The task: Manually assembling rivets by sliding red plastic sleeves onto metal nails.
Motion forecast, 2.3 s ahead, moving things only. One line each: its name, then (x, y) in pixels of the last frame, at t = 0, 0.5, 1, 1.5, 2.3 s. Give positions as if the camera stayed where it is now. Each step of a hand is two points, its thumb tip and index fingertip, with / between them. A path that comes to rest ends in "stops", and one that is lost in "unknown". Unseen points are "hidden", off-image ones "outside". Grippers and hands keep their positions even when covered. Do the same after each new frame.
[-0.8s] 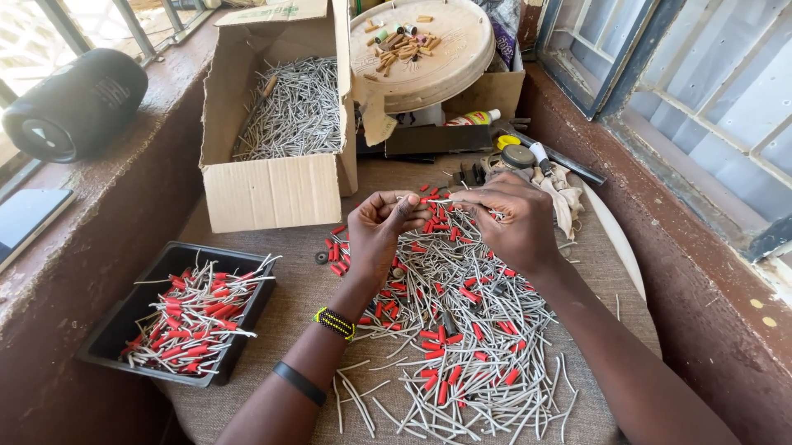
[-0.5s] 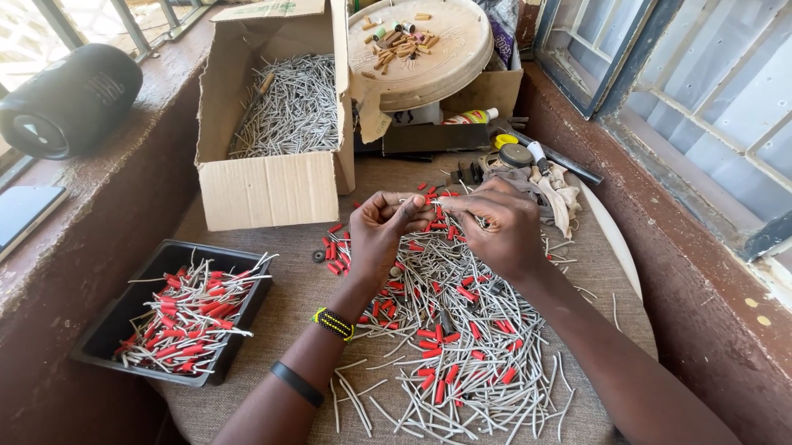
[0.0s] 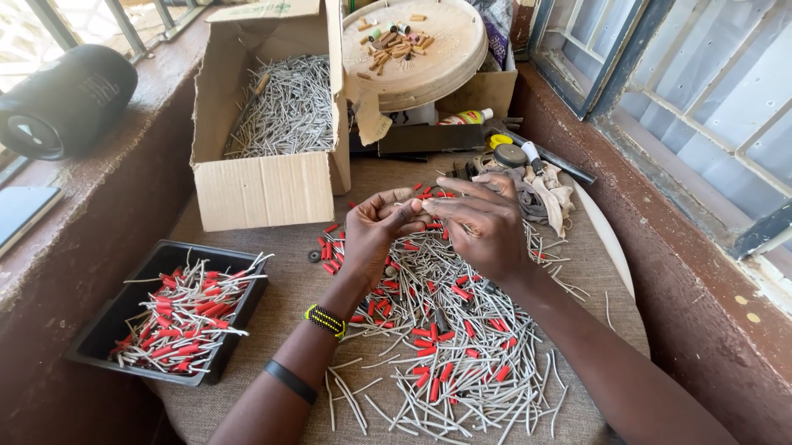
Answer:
red plastic sleeve: (417, 204) (399, 198) (400, 194) (409, 199) (420, 203)
thin grey metal nail: hidden hidden (417, 195) (432, 195) (433, 201)
left hand: (420, 203)/(414, 195) (402, 193)/(394, 194) (394, 192)/(395, 190) (402, 197)/(404, 197) (419, 203)/(414, 198)
right hand: (445, 206)/(426, 214) (415, 261)/(409, 251) (429, 226)/(426, 194) (455, 193)/(454, 189) (446, 200)/(447, 191)

